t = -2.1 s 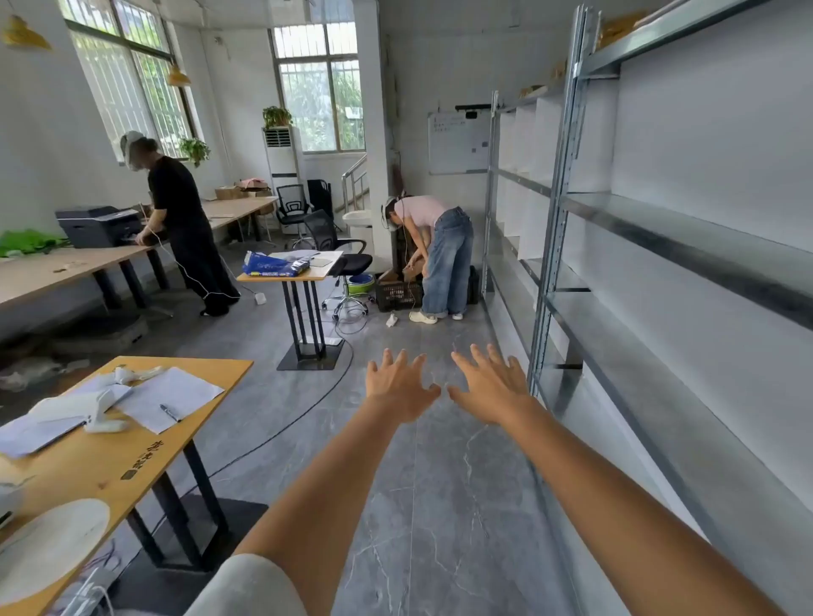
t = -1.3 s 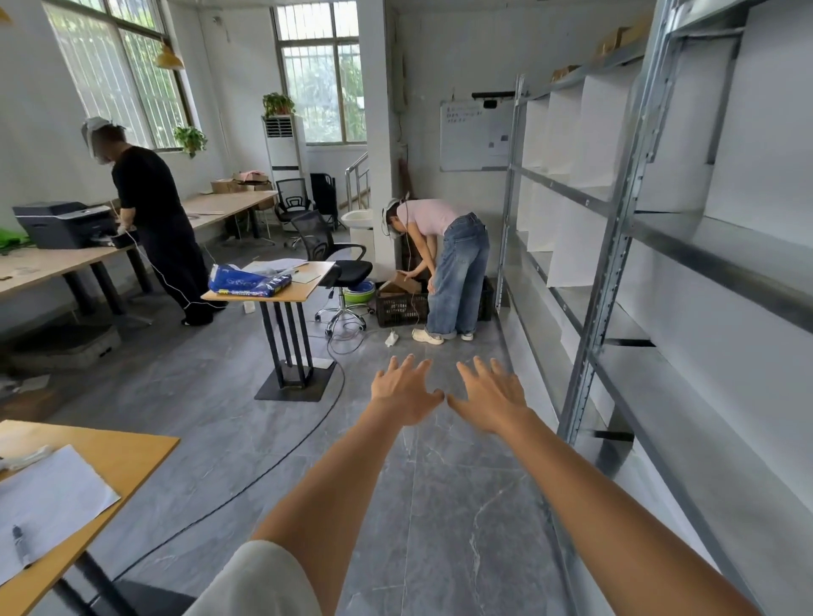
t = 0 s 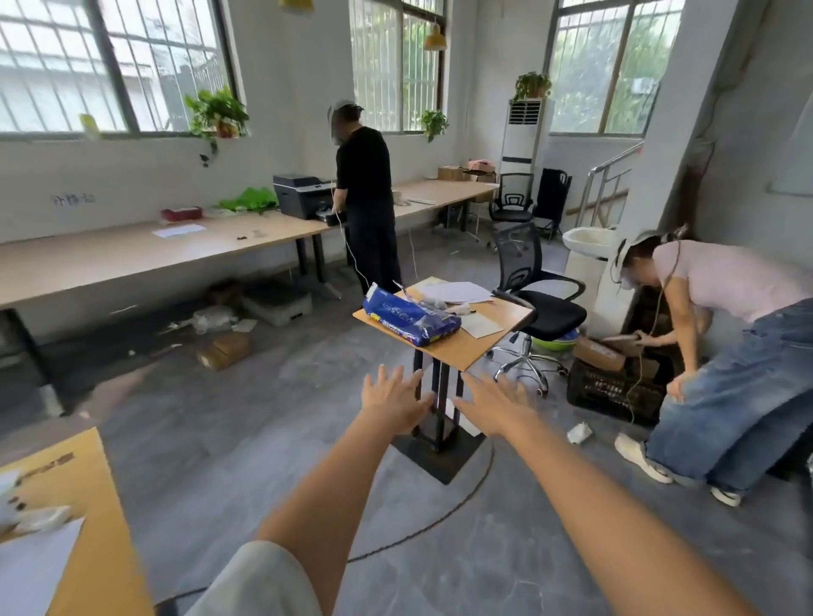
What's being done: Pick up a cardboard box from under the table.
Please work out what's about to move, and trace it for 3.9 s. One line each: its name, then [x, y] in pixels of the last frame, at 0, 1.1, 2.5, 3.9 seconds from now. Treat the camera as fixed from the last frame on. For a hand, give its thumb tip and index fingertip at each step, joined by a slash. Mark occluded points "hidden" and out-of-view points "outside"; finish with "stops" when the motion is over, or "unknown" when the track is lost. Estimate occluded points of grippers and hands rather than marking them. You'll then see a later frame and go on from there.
left hand: [434, 390]/[420, 368] [294, 274]/[284, 269] [199, 245]/[191, 243] [207, 350]/[200, 354]
right hand: [456, 396]/[466, 372] [313, 278]/[310, 267] [213, 246]/[209, 243] [211, 351]/[213, 347]

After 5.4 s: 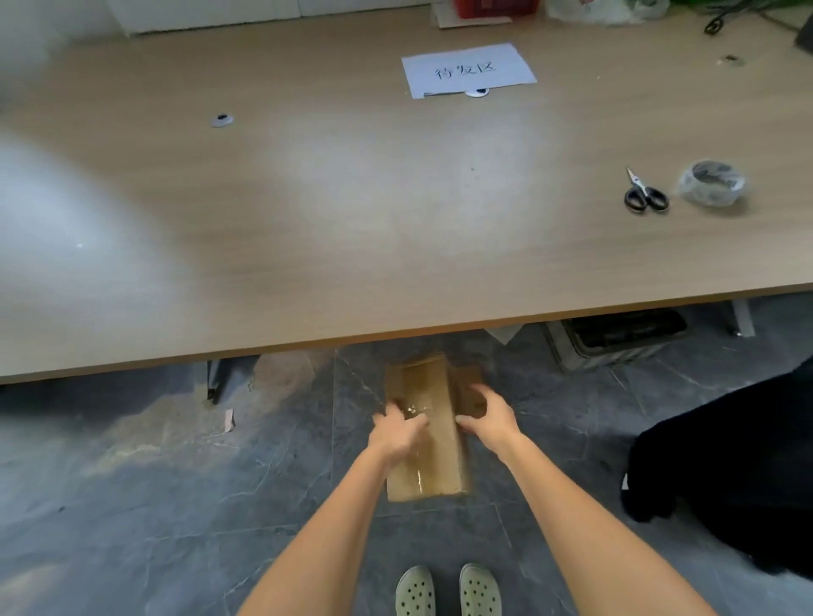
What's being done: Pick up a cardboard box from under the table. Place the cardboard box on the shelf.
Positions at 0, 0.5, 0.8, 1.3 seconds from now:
narrow cardboard box with pink note: [426, 428] [458, 435] [531, 449] outside
left hand: [425, 414]/[393, 405] [465, 407]/[430, 402] [526, 423]/[514, 412] outside
right hand: [456, 420]/[472, 389] [464, 417]/[480, 408] [586, 439]/[563, 428] outside

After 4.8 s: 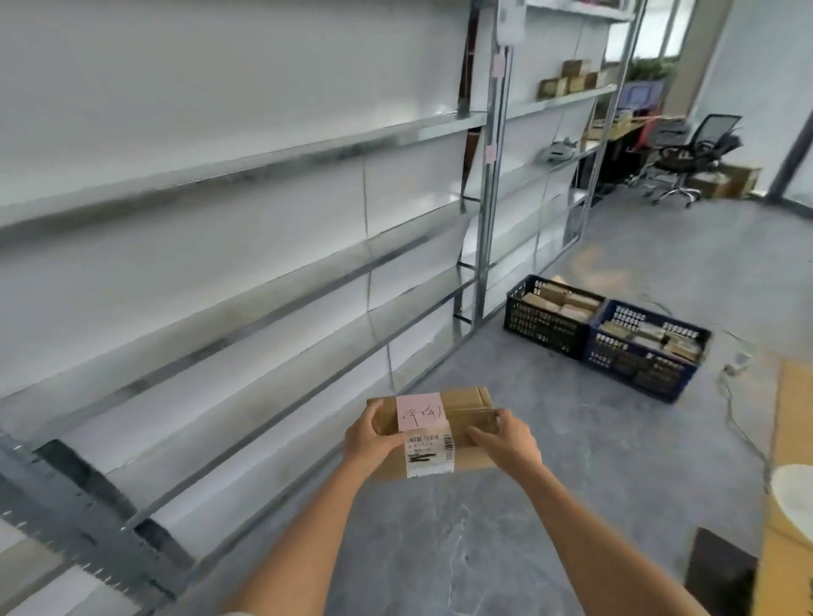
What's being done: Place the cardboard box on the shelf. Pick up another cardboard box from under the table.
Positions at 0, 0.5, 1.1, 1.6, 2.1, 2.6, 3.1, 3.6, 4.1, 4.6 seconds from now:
narrow cardboard box with pink note: [431, 433] [505, 305] [553, 210] [531, 151] [483, 100] [451, 107] [454, 106] [463, 103] [463, 103] hidden
left hand: [416, 435]/[383, 401] [495, 302]/[473, 282] [541, 207]/[526, 194] [520, 149]/[503, 141] [474, 98]/[461, 93] [443, 97]/[430, 101] [445, 100]/[431, 104] [469, 117]/[450, 114] [460, 151]/[437, 148] [471, 210]/[447, 212]
right hand: [467, 428]/[486, 418] [532, 308]/[548, 309] [571, 213]/[584, 213] [548, 150]/[557, 152] [498, 93]/[502, 90] [467, 92]/[463, 99] [472, 95]/[471, 93] [487, 119]/[481, 113] [464, 148]/[451, 142] [463, 201]/[435, 198]

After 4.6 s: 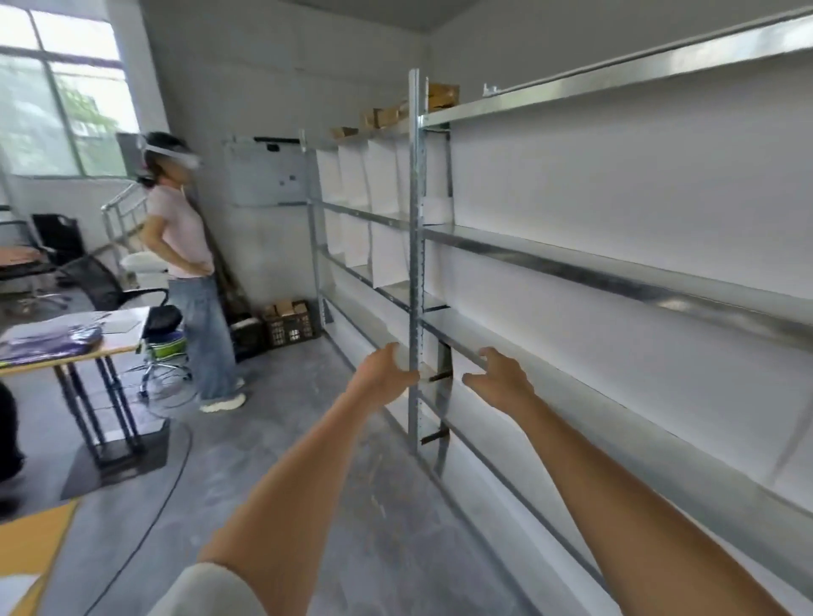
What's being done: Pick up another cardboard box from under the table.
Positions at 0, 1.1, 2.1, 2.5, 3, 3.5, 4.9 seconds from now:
left hand: [417, 372]/[397, 341] [185, 308]/[171, 297] outside outside outside outside outside
right hand: [460, 378]/[475, 356] [210, 309]/[214, 304] outside outside outside outside outside

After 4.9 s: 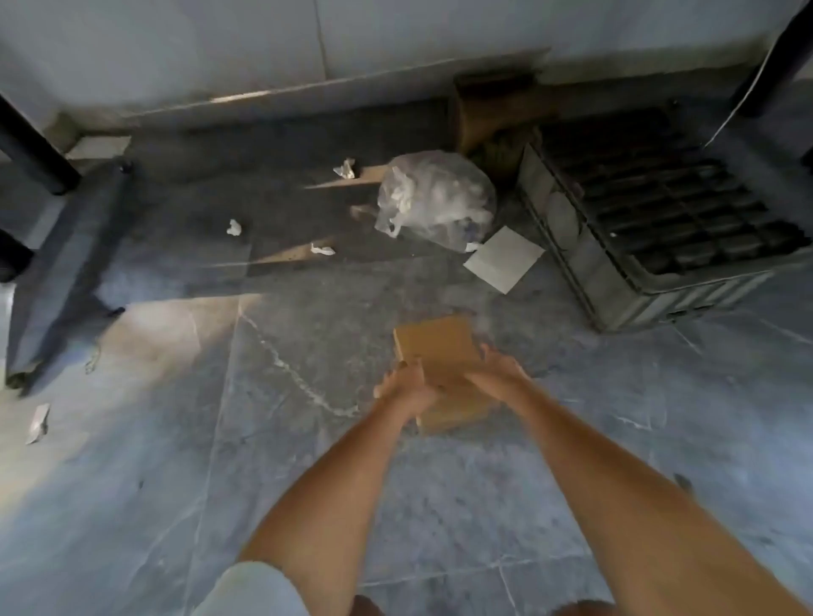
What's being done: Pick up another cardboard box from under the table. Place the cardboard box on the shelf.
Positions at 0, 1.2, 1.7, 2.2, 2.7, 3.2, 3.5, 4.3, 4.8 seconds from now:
wide cardboard box with pink note: [443, 372] [590, 333] hidden hidden hidden hidden hidden hidden hidden
left hand: [448, 390]/[416, 357] [710, 245]/[473, 137] unknown
right hand: [465, 371]/[478, 348] outside/[806, 210] unknown

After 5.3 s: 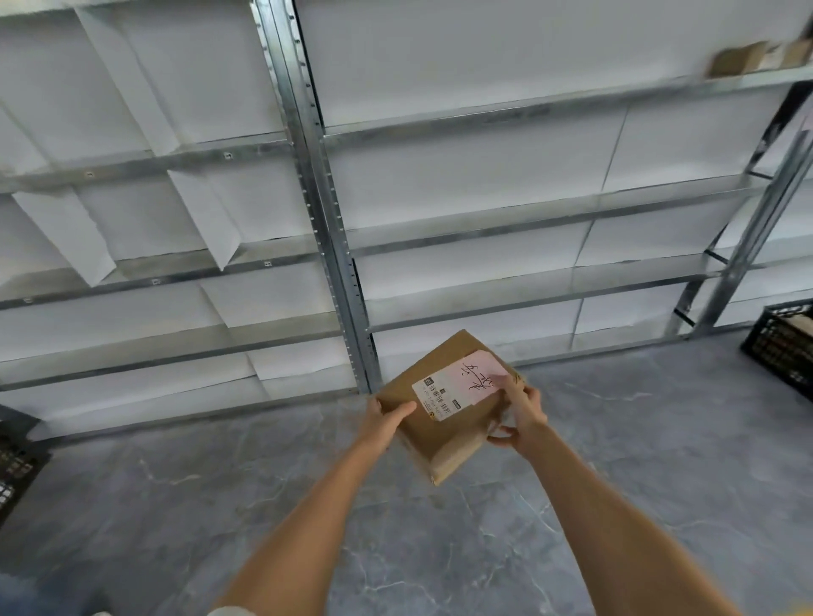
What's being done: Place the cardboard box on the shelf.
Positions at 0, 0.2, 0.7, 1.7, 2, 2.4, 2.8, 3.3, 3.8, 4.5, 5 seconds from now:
wide cardboard box with pink note: [448, 404] [457, 375] [492, 307] [698, 261] [752, 265] [805, 244] outside outside outside [764, 164] [754, 160]
left hand: [415, 404]/[394, 397] [435, 372]/[413, 371] [472, 290]/[460, 292] [687, 242]/[666, 228] [748, 239]/[740, 229] [794, 225]/[784, 217] outside/[808, 197] outside [794, 158]/[776, 165] [742, 156]/[732, 161] [737, 153]/[724, 161]
right hand: [487, 376]/[507, 383] [495, 359]/[513, 373] [524, 311]/[531, 324] [730, 263]/[739, 278] [770, 258]/[792, 271] outside outside outside outside [781, 155]/[772, 152] [767, 152]/[766, 159]

